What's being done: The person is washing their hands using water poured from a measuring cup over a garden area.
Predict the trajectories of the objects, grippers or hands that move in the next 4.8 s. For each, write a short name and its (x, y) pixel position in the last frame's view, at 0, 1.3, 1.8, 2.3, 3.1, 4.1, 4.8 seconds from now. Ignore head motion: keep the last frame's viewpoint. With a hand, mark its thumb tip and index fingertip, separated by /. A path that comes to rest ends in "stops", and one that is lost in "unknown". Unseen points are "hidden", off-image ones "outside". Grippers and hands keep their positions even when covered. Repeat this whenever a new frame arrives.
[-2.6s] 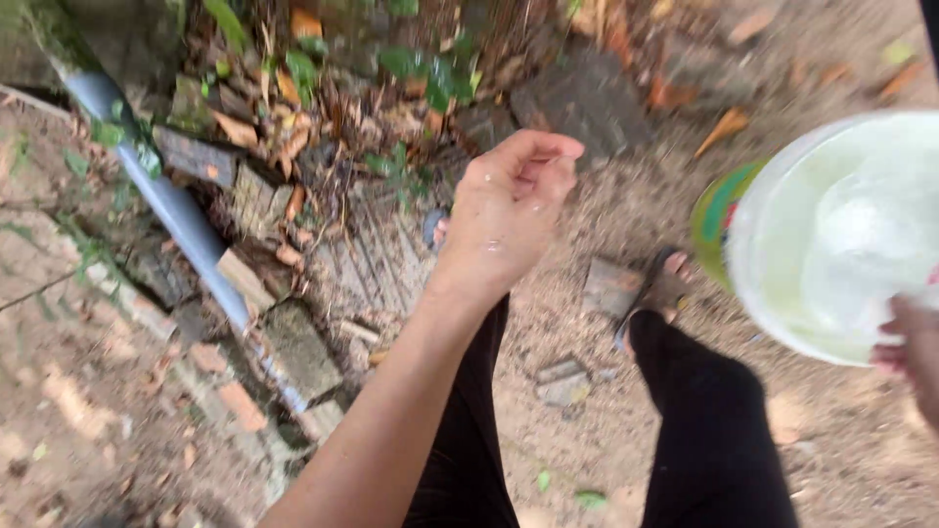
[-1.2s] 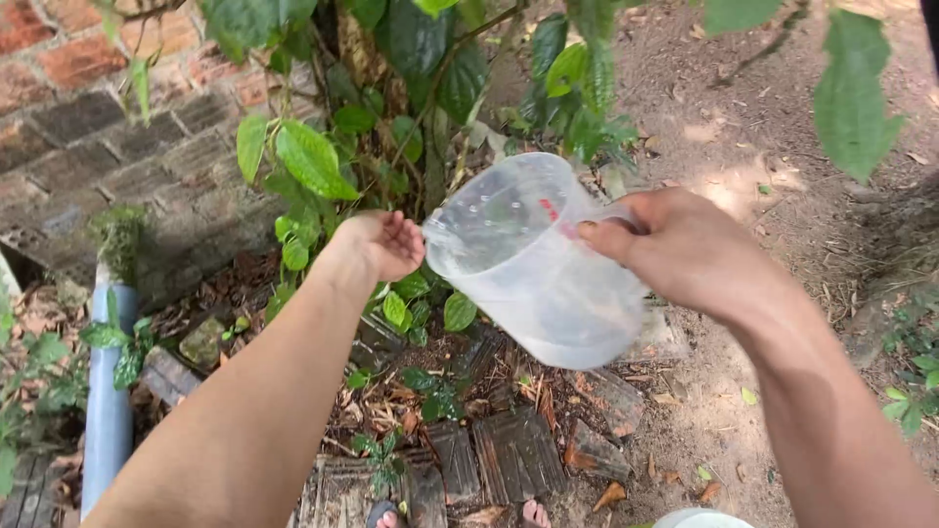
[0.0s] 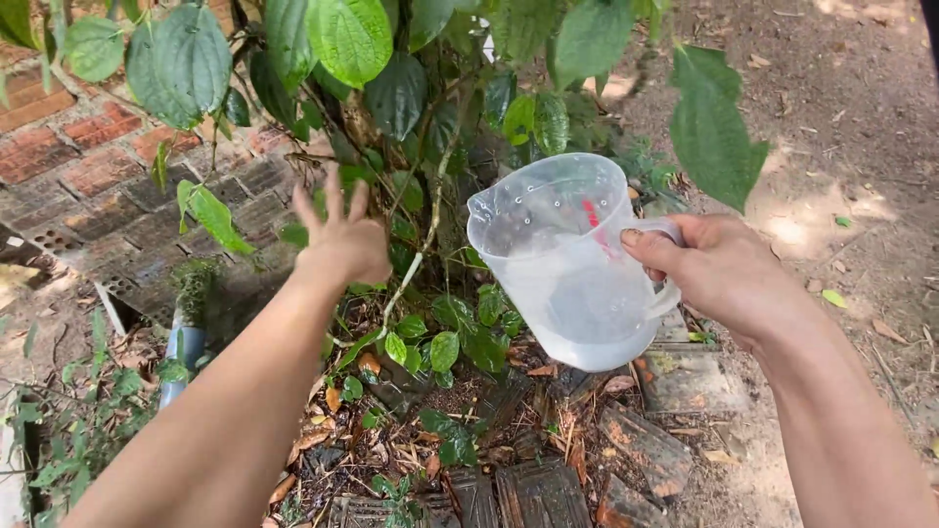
clear plastic measuring cup: (565, 264) (558, 234) (528, 241) (505, 266) (502, 277) (502, 268) (569, 255)
right hand: (626, 236)/(632, 268) (630, 202)/(634, 226) (594, 208)/(605, 231) (551, 226)/(557, 250) (533, 241)/(545, 266) (544, 222)/(572, 254) (631, 210)/(644, 244)

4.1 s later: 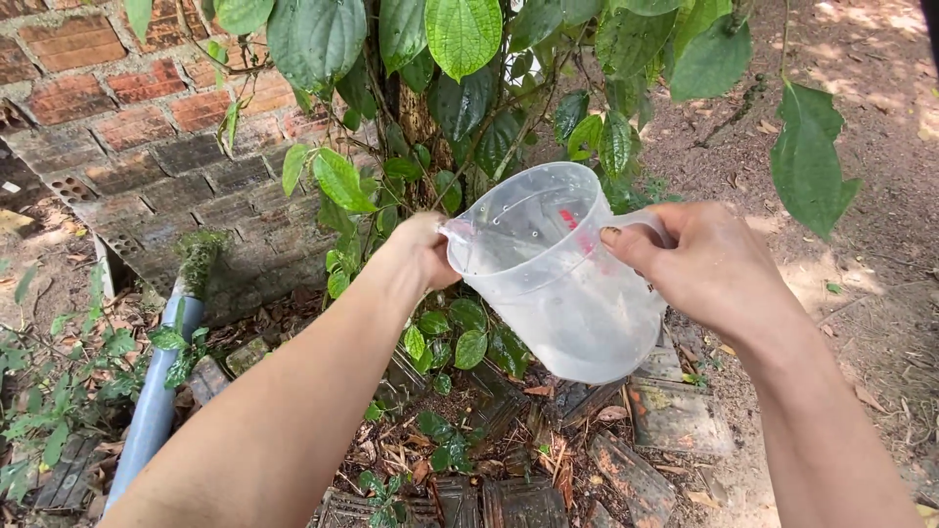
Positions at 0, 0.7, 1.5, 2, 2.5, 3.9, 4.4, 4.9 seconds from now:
clear plastic measuring cup: (560, 273) (617, 273) (570, 282) (473, 276) (369, 235) (350, 226) (340, 190) (362, 228)
left hand: (446, 221)/(451, 223) (406, 241)/(399, 239) (541, 251)/(549, 259) (442, 193)/(424, 237) (340, 156)/(345, 183) (342, 128)/(335, 140) (282, 106)/(290, 129) (343, 137)/(347, 156)
right hand: (608, 237)/(632, 269) (682, 241)/(688, 274) (549, 324)/(509, 311) (603, 247)/(604, 255) (512, 178)/(534, 185) (513, 230)/(502, 226) (478, 163)/(480, 167) (505, 215)/(481, 215)

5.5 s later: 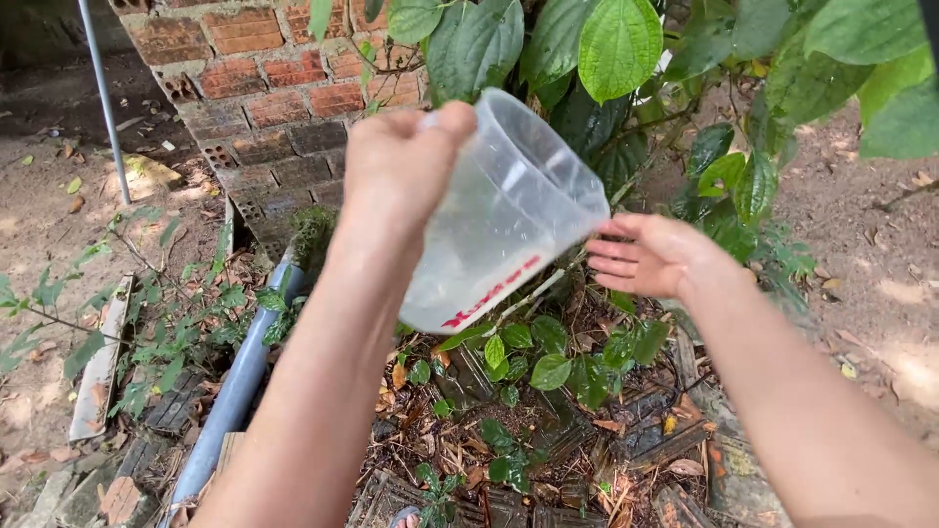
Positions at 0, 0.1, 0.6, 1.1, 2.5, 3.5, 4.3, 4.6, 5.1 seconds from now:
clear plastic measuring cup: (491, 217) (490, 233) (481, 221) (468, 220) (495, 251) (730, 316) (742, 313) (792, 305) (778, 327)
left hand: (474, 121)/(471, 132) (502, 143)/(492, 154) (463, 129)/(453, 141) (495, 128)/(481, 151) (573, 169)/(558, 222) (552, 225)/(553, 233) (591, 267)/(601, 274) (577, 158)/(585, 151) (616, 242)/(631, 244)
right hand: (616, 220)/(594, 228) (620, 234)/(602, 239) (641, 152)/(644, 150) (596, 245)/(584, 240) (534, 248)/(515, 250) (808, 281)/(821, 332) (838, 284)/(835, 336) (919, 313)/(889, 342) (895, 314)/(866, 353)

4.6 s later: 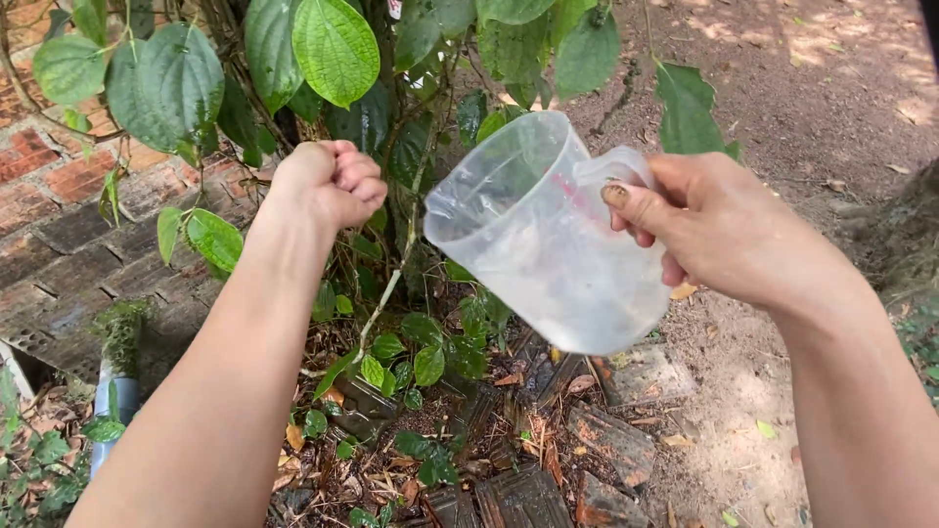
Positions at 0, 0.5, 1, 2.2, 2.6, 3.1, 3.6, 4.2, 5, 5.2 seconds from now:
clear plastic measuring cup: (547, 238) (543, 261) (589, 249) (584, 261) (577, 254) (611, 251) (584, 227) (441, 285) (275, 308) (269, 298)
left hand: (347, 164)/(343, 157) (424, 229)/(437, 225) (409, 245)/(410, 219) (416, 185)/(405, 186) (420, 248)/(424, 240) (399, 144)/(404, 135) (427, 275)/(403, 257) (445, 223)/(438, 261) (244, 191)/(225, 242) (215, 199)/(220, 232)
right hand: (626, 210)/(618, 240) (612, 217)/(607, 256) (643, 212)/(642, 250) (649, 216)/(647, 254) (633, 215)/(630, 250) (670, 210)/(662, 242) (648, 207)/(636, 231) (435, 285)/(411, 267) (453, 259)/(435, 256) (421, 216)/(419, 219)

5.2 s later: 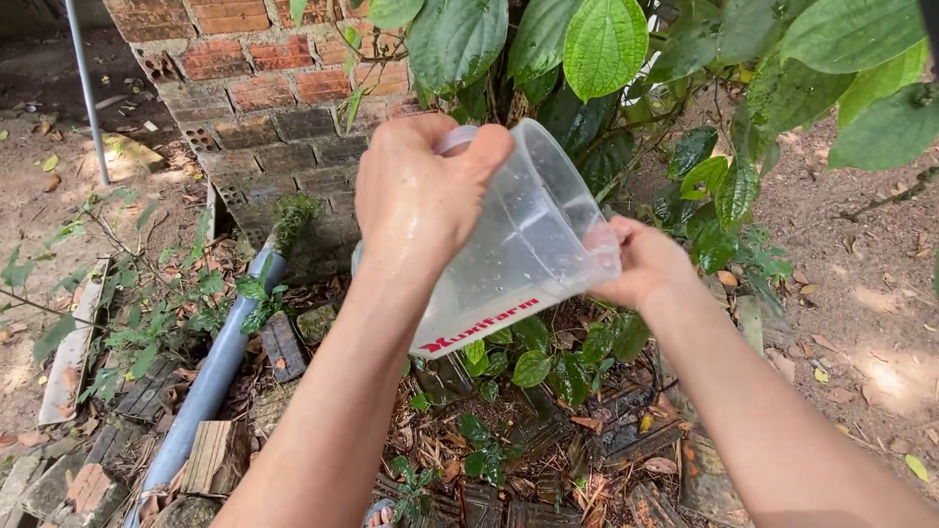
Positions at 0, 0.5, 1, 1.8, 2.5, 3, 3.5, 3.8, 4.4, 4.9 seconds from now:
clear plastic measuring cup: (491, 245) (484, 239) (463, 232) (472, 226) (490, 242) (467, 267) (484, 229) (484, 231) (498, 296) (469, 226)
left hand: (497, 145)/(480, 173) (506, 135)/(476, 171) (487, 136)/(484, 154) (436, 140)/(434, 169) (464, 161)/(463, 190) (501, 187)/(486, 221) (420, 151)/(428, 183) (431, 154)/(433, 194) (532, 214)/(509, 245) (427, 157)/(406, 195)
right hand: (600, 225)/(601, 228) (608, 254)/(596, 246) (599, 252)/(618, 261) (597, 239)/(595, 226) (618, 222)/(644, 236) (603, 262)/(585, 264) (670, 179)/(669, 179) (593, 228)/(585, 237) (617, 297)/(588, 285) (599, 241)/(585, 230)

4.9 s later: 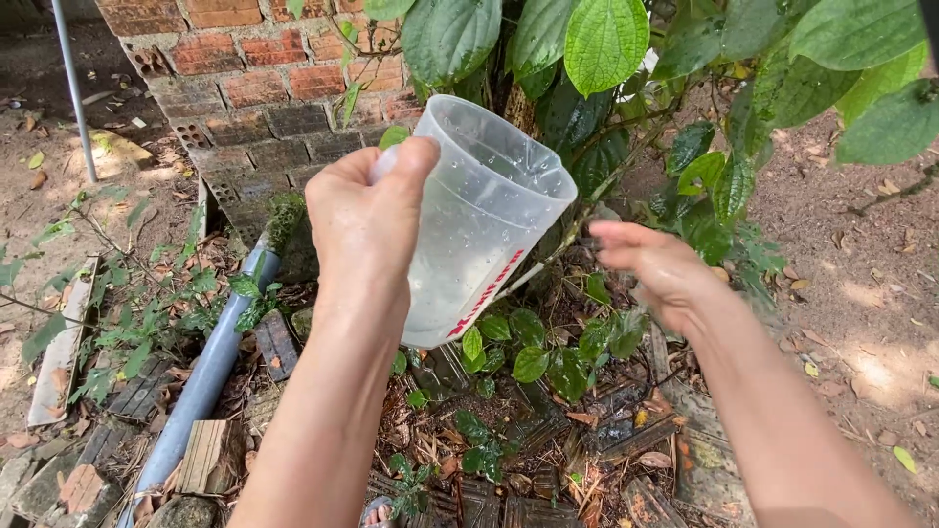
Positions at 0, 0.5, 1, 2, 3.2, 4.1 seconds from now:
clear plastic measuring cup: (469, 223) (481, 291) (470, 243) (489, 242) (641, 333) (654, 316)
left hand: (428, 153)/(406, 192) (514, 213)/(488, 244) (425, 165)/(423, 195) (441, 165)/(412, 211) (469, 167)/(481, 172) (446, 236)/(451, 239)
right hand: (599, 238)/(583, 227) (588, 283)/(577, 279) (646, 193)/(639, 207) (639, 143)/(632, 136) (690, 296)/(689, 339) (723, 290)/(695, 315)

